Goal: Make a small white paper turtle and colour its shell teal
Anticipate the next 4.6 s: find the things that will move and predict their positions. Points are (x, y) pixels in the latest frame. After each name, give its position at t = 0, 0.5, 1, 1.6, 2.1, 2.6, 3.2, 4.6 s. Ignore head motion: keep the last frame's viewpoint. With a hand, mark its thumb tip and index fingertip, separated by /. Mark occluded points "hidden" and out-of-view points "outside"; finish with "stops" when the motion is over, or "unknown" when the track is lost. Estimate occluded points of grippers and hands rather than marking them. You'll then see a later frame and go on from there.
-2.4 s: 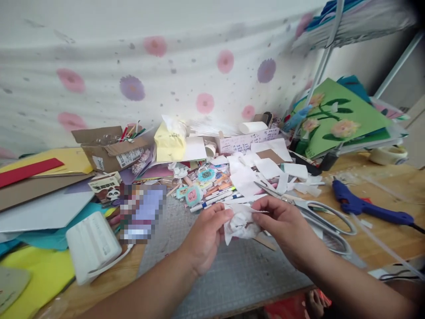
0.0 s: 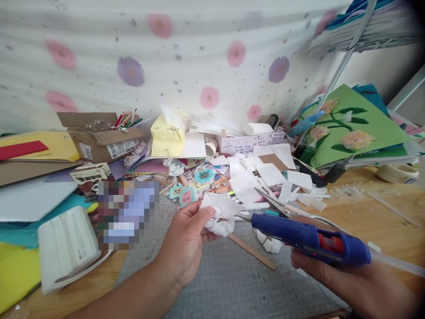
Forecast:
crumpled white paper turtle piece: (220, 215) (222, 220) (222, 219) (223, 214) (225, 213) (221, 216) (225, 219) (229, 227)
blue hot glue gun: (309, 239) (305, 256) (305, 258) (303, 249) (308, 250) (300, 254) hidden (300, 260)
left hand: (217, 207)/(219, 205) (218, 209)/(222, 209) (219, 210)/(223, 213) (219, 211)/(225, 209) (218, 208)/(222, 204) (216, 211)/(218, 212) (221, 217)/(221, 218) (226, 223)/(226, 223)
right hand: (296, 254)/(288, 225) (294, 262)/(292, 266) (289, 257)/(290, 262) (290, 256)/(284, 250) (290, 258)/(291, 261) (284, 251)/(284, 254) unknown

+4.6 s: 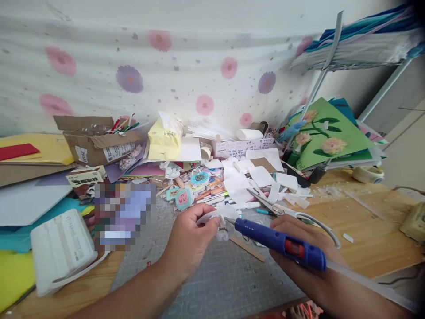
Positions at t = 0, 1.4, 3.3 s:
right hand: (274, 248)/(271, 251) (274, 244)/(280, 254) unknown

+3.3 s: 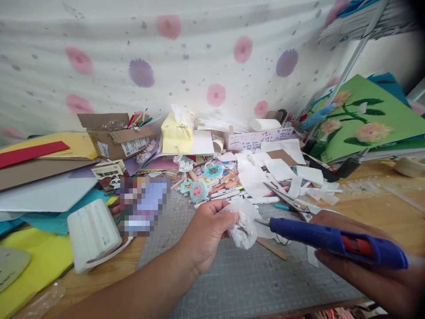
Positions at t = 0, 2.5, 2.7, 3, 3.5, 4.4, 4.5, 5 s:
crumpled white paper turtle piece: (243, 224) (244, 221) (247, 220) (246, 221) (241, 220) (235, 217) (237, 218) (246, 229)
left hand: (244, 216)/(239, 217) (242, 209)/(241, 211) (243, 212)/(240, 214) (242, 212)/(238, 215) (237, 212)/(231, 218) (237, 210)/(230, 215) (237, 209)/(229, 214) (245, 219)/(236, 224)

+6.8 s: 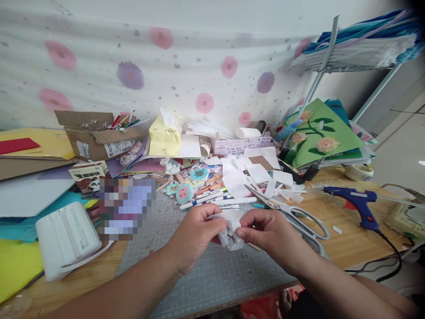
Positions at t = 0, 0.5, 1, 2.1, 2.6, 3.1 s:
crumpled white paper turtle piece: (231, 230) (231, 242) (235, 233) (233, 227) (231, 240) (235, 236)
left hand: (230, 222)/(227, 227) (231, 229)/(228, 237) (235, 225)/(235, 228) (231, 214)/(230, 223) (235, 224)/(229, 233) (239, 224)/(234, 235)
right hand: (236, 233)/(242, 236) (231, 238)/(238, 240) (238, 224)/(243, 231) (236, 219)/(240, 225) (234, 224)/(236, 227) (239, 221)/(240, 223)

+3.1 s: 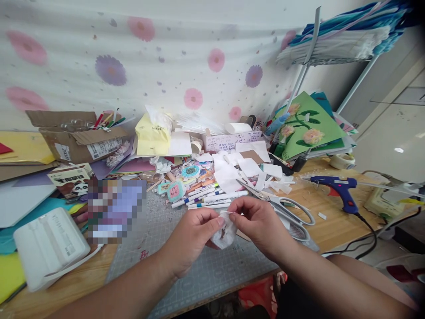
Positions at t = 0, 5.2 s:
crumpled white paper turtle piece: (224, 230) (211, 206)
left hand: (227, 218)/(223, 230) (209, 196)/(209, 209)
right hand: (228, 215)/(229, 217) (337, 184)/(335, 195)

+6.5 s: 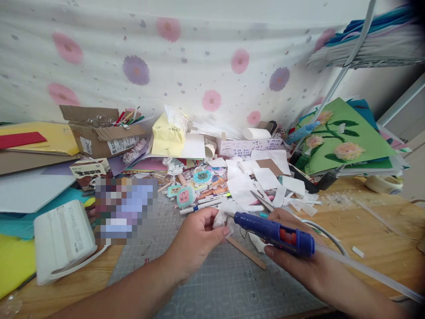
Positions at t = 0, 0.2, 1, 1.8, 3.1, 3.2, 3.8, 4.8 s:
crumpled white paper turtle piece: (224, 218) (223, 218) (228, 221) (228, 220) (229, 223) (230, 224) (228, 226) (232, 232)
blue hot glue gun: (275, 233) (276, 236) (282, 230) (288, 230) (300, 236) (300, 238) (286, 242) (314, 249)
left hand: (234, 227)/(231, 223) (230, 224)/(228, 226) (229, 218)/(230, 227) (228, 217)/(229, 225) (228, 218)/(229, 226) (229, 219)/(228, 228) (229, 222)/(225, 233) (232, 226)/(227, 235)
right hand: (266, 243)/(269, 247) (266, 245)/(268, 249) (273, 240)/(281, 245) (278, 246)/(277, 234) (291, 252)/(283, 238) (291, 252)/(282, 239) (285, 257)/(283, 260) (296, 264)/(286, 251)

